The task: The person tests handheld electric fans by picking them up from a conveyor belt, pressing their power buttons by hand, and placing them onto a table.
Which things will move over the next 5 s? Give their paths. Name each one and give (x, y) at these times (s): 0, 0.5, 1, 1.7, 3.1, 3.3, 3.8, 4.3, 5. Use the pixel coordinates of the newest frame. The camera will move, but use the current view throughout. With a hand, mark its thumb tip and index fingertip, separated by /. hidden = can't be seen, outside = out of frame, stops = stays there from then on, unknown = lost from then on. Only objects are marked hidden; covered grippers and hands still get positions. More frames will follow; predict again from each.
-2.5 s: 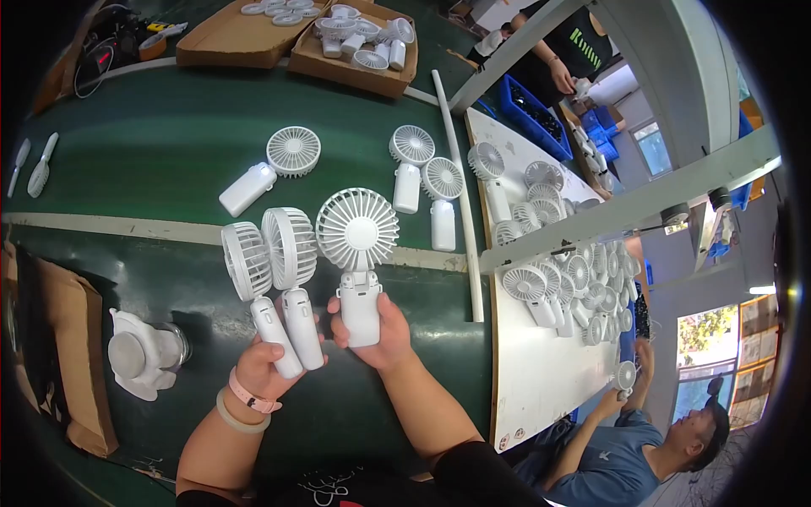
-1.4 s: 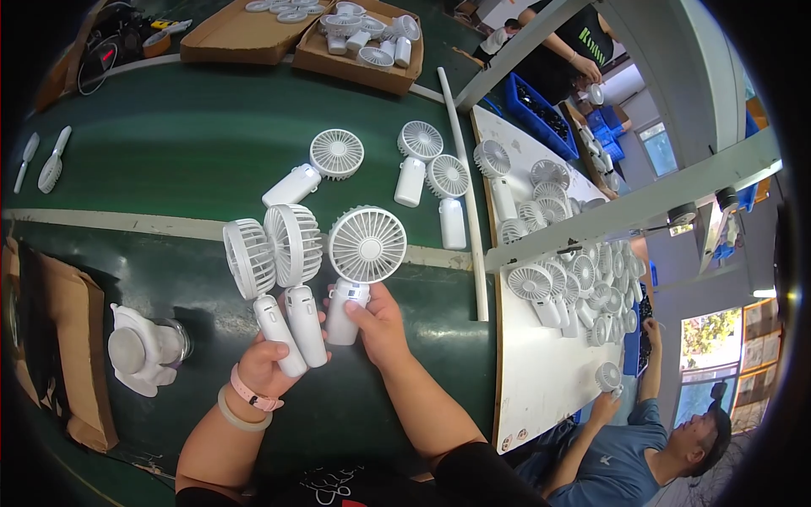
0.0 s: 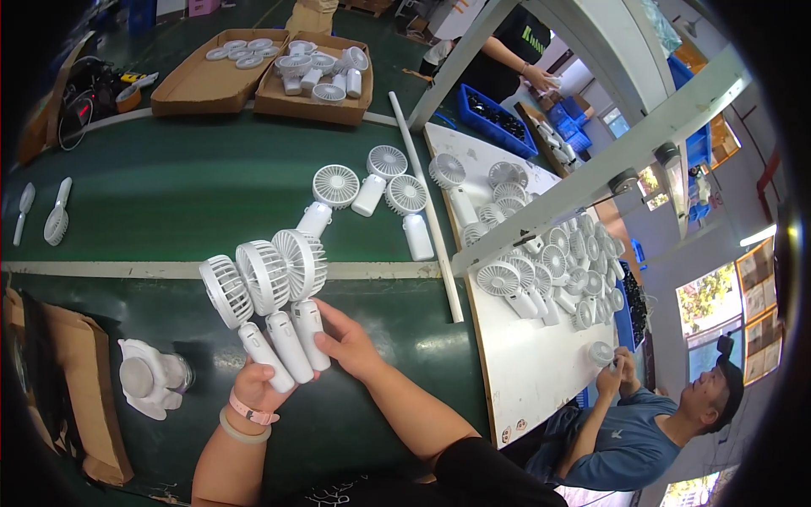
pair of white handheld fans: (256, 308) (254, 310) (252, 313) (341, 301) (411, 352) (498, 359) (532, 340) (541, 333) (541, 333)
white handheld fan: (302, 292) (309, 302) (306, 298) (304, 292) (382, 291) (508, 305) (550, 326) (559, 332) (559, 332)
left hand: (270, 372)/(289, 320) (257, 377)/(294, 322) (270, 379)/(293, 320) (329, 381)/(293, 319) (286, 343)/(287, 338) (289, 342)/(290, 338) (285, 345)/(284, 337) stops
right hand: (312, 336)/(309, 297) (325, 336)/(311, 310) (328, 336)/(312, 303) (382, 326)/(321, 306) (388, 394)/(384, 343) (475, 379)/(495, 345) (520, 362)/(548, 346) (348, 336)/(349, 306) (315, 238)/(316, 223)

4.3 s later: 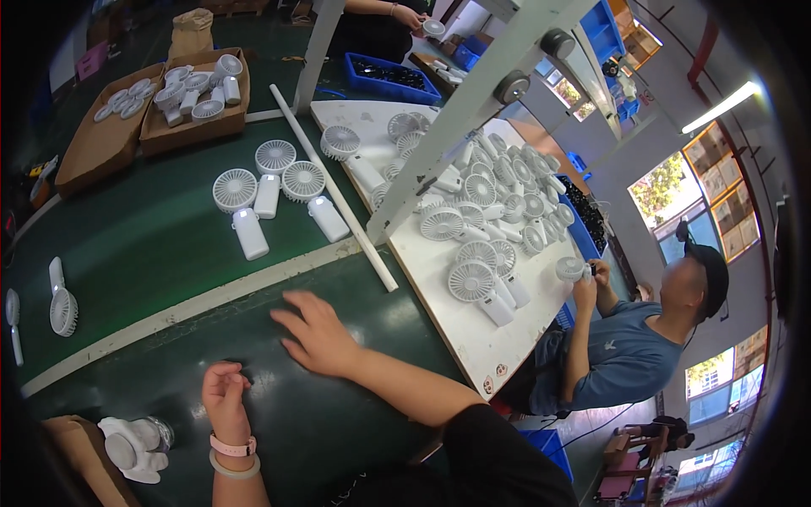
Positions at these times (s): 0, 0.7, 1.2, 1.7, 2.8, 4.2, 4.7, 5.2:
white handheld fan: (241, 210) (229, 205) (205, 261) (236, 316) (242, 321) (244, 318) (232, 327) (201, 349)
left hand: (238, 375)/(234, 368) (241, 374)/(238, 368) (241, 381)/(239, 366) (246, 382)/(251, 359) (251, 384)/(263, 364) (267, 384)/(269, 362) (262, 383)/(264, 357) (249, 379)/(231, 352)
right hand: (290, 342)/(278, 312) (232, 256)/(228, 241) (233, 314)/(208, 273) (260, 381)/(222, 328) (265, 374)/(233, 335) (254, 345)/(240, 331) (252, 352)/(238, 336) (228, 307)/(223, 289)

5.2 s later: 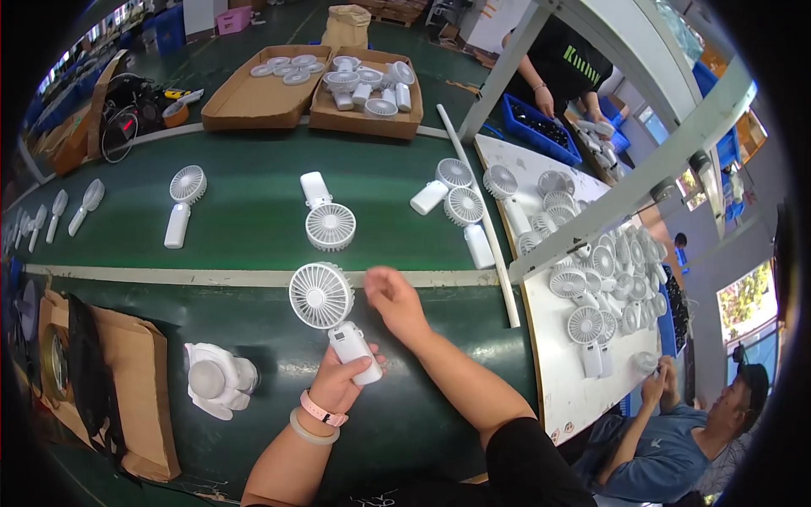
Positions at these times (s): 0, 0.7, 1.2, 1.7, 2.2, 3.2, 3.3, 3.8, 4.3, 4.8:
white handheld fan: (326, 214) (355, 205) (398, 257) (419, 287) (425, 284) (430, 296) (428, 298) (428, 298) (429, 298) (383, 315)
left hand: (367, 361)/(358, 332) (374, 364)/(365, 335) (363, 356)/(362, 336) (371, 372)/(365, 352) (365, 377)/(362, 353) (359, 373)/(353, 347) (358, 373)/(353, 347) (358, 372)/(354, 346) (355, 372)/(353, 341) (347, 367)/(369, 337)
right hand: (368, 292)/(368, 275) (387, 215)/(398, 197) (422, 299)/(401, 278) (442, 319)/(405, 301) (449, 309)/(403, 300) (407, 328)/(401, 310) (405, 331)/(399, 312) (405, 332)/(397, 314) (405, 328)/(398, 312) (381, 337)/(373, 326)

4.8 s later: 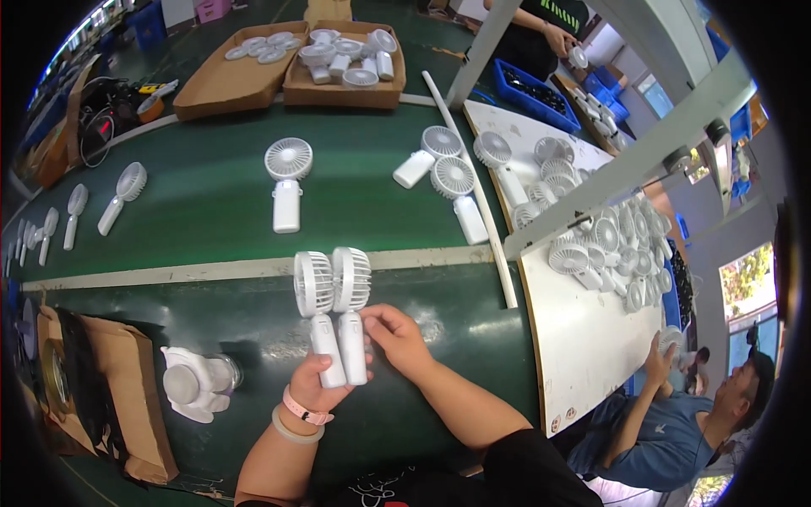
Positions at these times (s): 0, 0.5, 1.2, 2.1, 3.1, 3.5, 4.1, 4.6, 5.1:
white handheld fan: (319, 313) (283, 318) (290, 317) (293, 320) (301, 322) (291, 326) (322, 337) (414, 298) (428, 304)
white handheld fan: (351, 311) (309, 302) (317, 301) (324, 305) (334, 306) (326, 310) (341, 294) (382, 294) (390, 298)
white handheld fan: (288, 180) (293, 179) (376, 277) (380, 284) (383, 287) (361, 290) (369, 263) (350, 293) (351, 296)
left hand: (326, 362)/(350, 326) (319, 364)/(319, 314) (318, 363)/(322, 313) (322, 372)/(326, 315) (335, 377)/(334, 319) (332, 382)/(342, 317) (376, 382)/(353, 328) (382, 379)/(341, 316) (385, 380)/(376, 351)
right hand: (364, 325)/(355, 314) (293, 232)/(299, 215) (405, 325)/(381, 298) (393, 311)/(378, 294) (386, 316)/(378, 296) (374, 349)/(366, 302) (364, 381)/(365, 304) (431, 317)/(369, 297) (445, 317)/(367, 300)

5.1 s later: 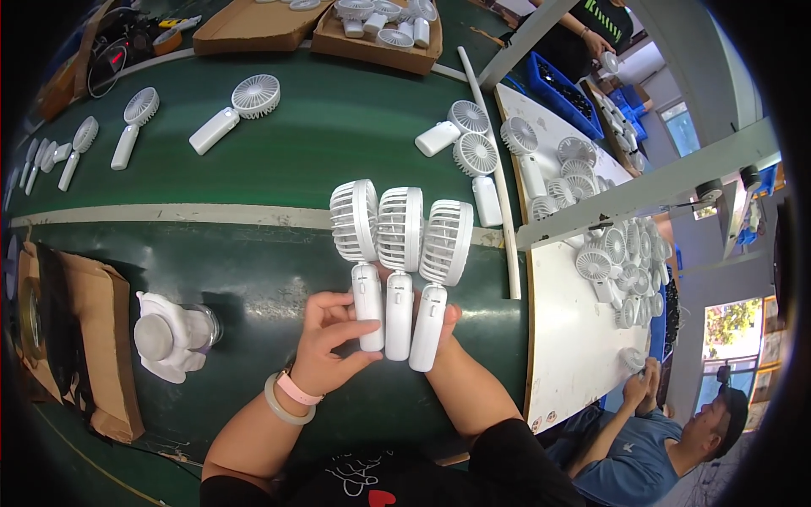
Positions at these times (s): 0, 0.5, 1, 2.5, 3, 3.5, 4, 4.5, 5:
white handheld fan: (438, 279) (430, 276) (485, 312) (573, 316) stops
white handheld fan: (399, 266) (394, 266) (483, 287) (592, 309) stops
white handheld fan: (360, 257) (356, 256) (478, 265) (609, 308) (609, 308) (609, 308) (609, 308) (609, 308) hidden
white handheld fan: (454, 127) (454, 127) hidden (464, 121) (450, 234) (512, 291) (486, 316) (466, 322) (443, 330)
left hand: (378, 354)/(375, 322) (371, 347)/(370, 329) (362, 352)/(375, 342) (363, 342)/(372, 329) (372, 359)/(386, 333) (406, 411)/(439, 393) (399, 324)/(399, 262) (421, 352)/(432, 314) (409, 350)/(414, 328)
right hand: (456, 295)/(371, 265) (447, 307)/(373, 269) (476, 353)/(471, 300) (406, 153)/(420, 140) (479, 270)/(457, 248) (472, 336)/(473, 296) (460, 340)/(445, 328) (345, 371)/(345, 321) (338, 382)/(334, 354)

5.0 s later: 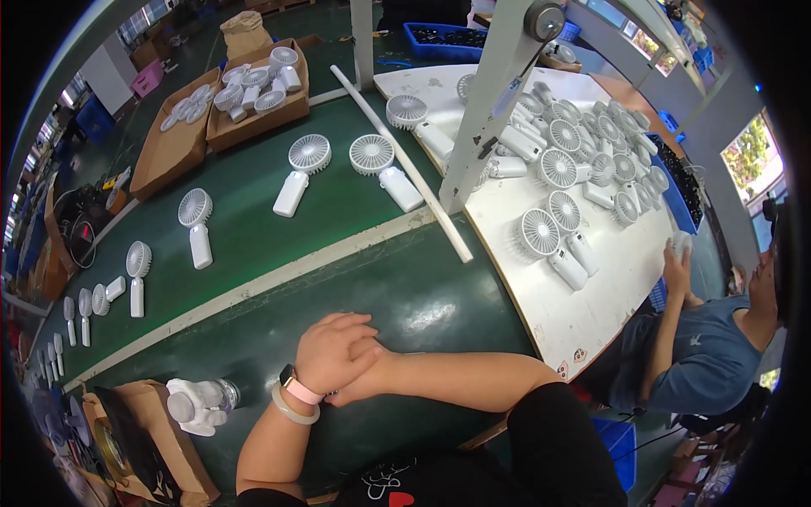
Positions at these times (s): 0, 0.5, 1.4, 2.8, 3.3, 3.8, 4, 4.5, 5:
white handheld fan: (355, 325) (329, 340) (319, 314) (313, 306) (316, 305) (328, 306) stops
left hand: (375, 353)/(373, 333) (344, 356)/(315, 324) (298, 339)/(333, 332) (330, 360)/(317, 314) (353, 357)/(320, 316) (361, 363)/(322, 314) stops
right hand: (333, 400)/(325, 378) (330, 349)/(332, 304) (465, 348)/(477, 313) (327, 194)/(322, 178) (338, 328)/(329, 310) stops

